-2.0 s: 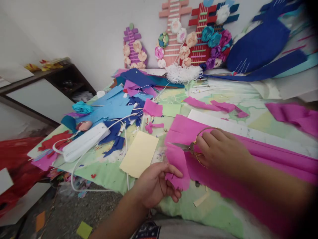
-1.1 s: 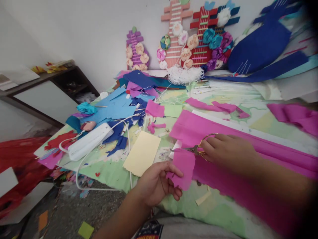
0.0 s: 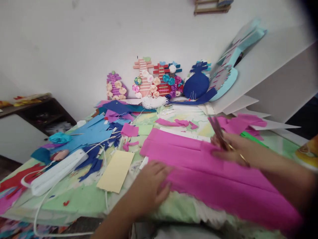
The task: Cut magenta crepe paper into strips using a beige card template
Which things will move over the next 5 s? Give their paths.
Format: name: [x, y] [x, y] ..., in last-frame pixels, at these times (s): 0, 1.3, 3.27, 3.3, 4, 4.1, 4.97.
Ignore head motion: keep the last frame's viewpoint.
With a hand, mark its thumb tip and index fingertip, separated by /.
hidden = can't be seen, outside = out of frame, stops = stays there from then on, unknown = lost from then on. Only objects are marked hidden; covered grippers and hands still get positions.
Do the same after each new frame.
gold-handled scissors: [224, 141] [199, 141] [210, 166] [202, 166] [180, 148] [178, 147] [198, 134]
beige card template: [116, 171] [116, 171] [165, 182] [173, 188] [172, 167] [170, 166] [196, 154]
large magenta crepe paper sheet: [209, 173] [209, 163] [226, 162] [226, 162] [226, 162] [226, 162] [213, 162]
left hand: [168, 183]/[175, 168] [166, 189]/[163, 173] [152, 164]/[148, 170] [161, 167]/[157, 174] [166, 212]/[164, 205] [166, 212]/[163, 208] [148, 156]/[144, 145]
right hand: [210, 150]/[216, 151] [196, 150]/[197, 140] [194, 187]/[189, 173] [194, 187]/[189, 173] [171, 159]/[170, 154] [169, 157]/[168, 154] [191, 142]/[192, 140]

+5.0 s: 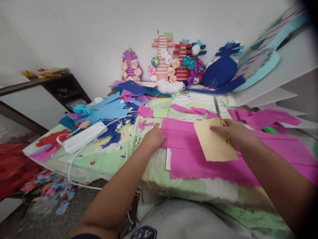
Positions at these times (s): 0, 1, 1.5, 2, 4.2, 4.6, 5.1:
gold-handled scissors: [221, 121] [252, 128] [225, 126] [221, 127] stops
beige card template: [215, 140] [241, 144] [241, 150] [239, 147] [239, 147] [239, 147] [235, 148]
large magenta crepe paper sheet: [226, 153] [219, 151] [215, 150] stops
left hand: [164, 136]/[160, 126] [179, 171]/[177, 162] [180, 172]/[179, 161] [178, 172]/[178, 162] [179, 175]/[179, 165] stops
right hand: [212, 128]/[212, 127] [247, 133]/[260, 139] [224, 130]/[233, 134] [226, 131]/[240, 137] unknown

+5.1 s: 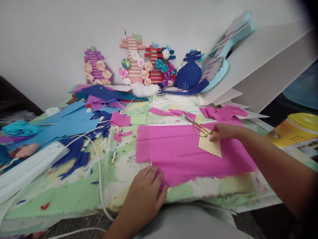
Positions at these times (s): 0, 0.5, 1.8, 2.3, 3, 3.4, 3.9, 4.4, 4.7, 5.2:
beige card template: [210, 143] [209, 142] [223, 148] [165, 158] [161, 155] [158, 162] stops
left hand: [165, 185]/[164, 174] [165, 186]/[164, 174] [165, 188]/[164, 175] [162, 188]/[159, 186] [161, 195]/[156, 199] [159, 198]/[156, 193] [156, 200]/[157, 192] stops
right hand: [211, 139]/[215, 135] [210, 137]/[212, 129] [226, 134]/[229, 135] [167, 139]/[165, 141] [161, 167]/[157, 150] [156, 175]/[152, 156] [157, 175]/[154, 159] stops

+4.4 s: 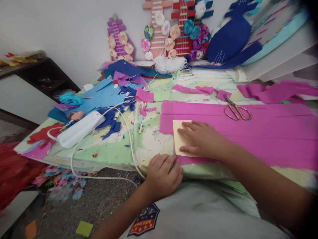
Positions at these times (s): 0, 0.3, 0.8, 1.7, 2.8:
left hand: [181, 169]/[181, 162] [180, 169]/[180, 162] [180, 169]/[180, 163] [180, 165]/[181, 158] [173, 136]/[174, 126]

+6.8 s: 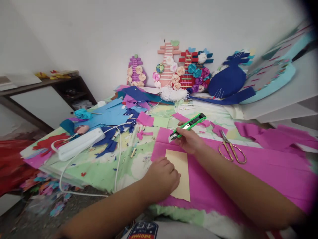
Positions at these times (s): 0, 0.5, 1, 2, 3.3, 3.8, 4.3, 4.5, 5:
green utility knife: [188, 126] [190, 128] [201, 132] [192, 136] [192, 137] [192, 136] [193, 136] [195, 135] [198, 135]
right hand: [177, 130]/[180, 127] [179, 127]/[175, 125] [178, 141]/[178, 135] [171, 145]/[169, 141] [171, 146]/[170, 146] [172, 146]/[170, 147] [174, 147]/[171, 146] [175, 146]/[173, 145] [177, 147]/[174, 145]

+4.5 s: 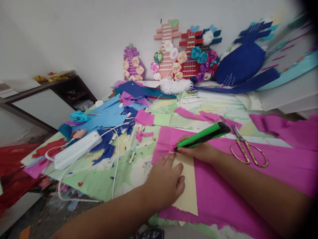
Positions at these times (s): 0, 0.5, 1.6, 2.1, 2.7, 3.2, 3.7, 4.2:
green utility knife: [202, 136] [206, 135] [207, 136] [207, 136] [208, 132] stops
left hand: [181, 178]/[180, 170] [181, 178]/[180, 170] [187, 180]/[186, 163] [185, 180]/[186, 163] [185, 180]/[185, 163] [185, 180]/[185, 163] [185, 179]/[187, 164] [185, 179]/[188, 162]
right hand: [178, 149]/[176, 147] [180, 150]/[177, 148] [184, 151]/[183, 148] [185, 152]/[183, 149] [186, 151]/[186, 149] [187, 152]/[187, 150] [188, 152]/[189, 150] [191, 153]/[192, 151]

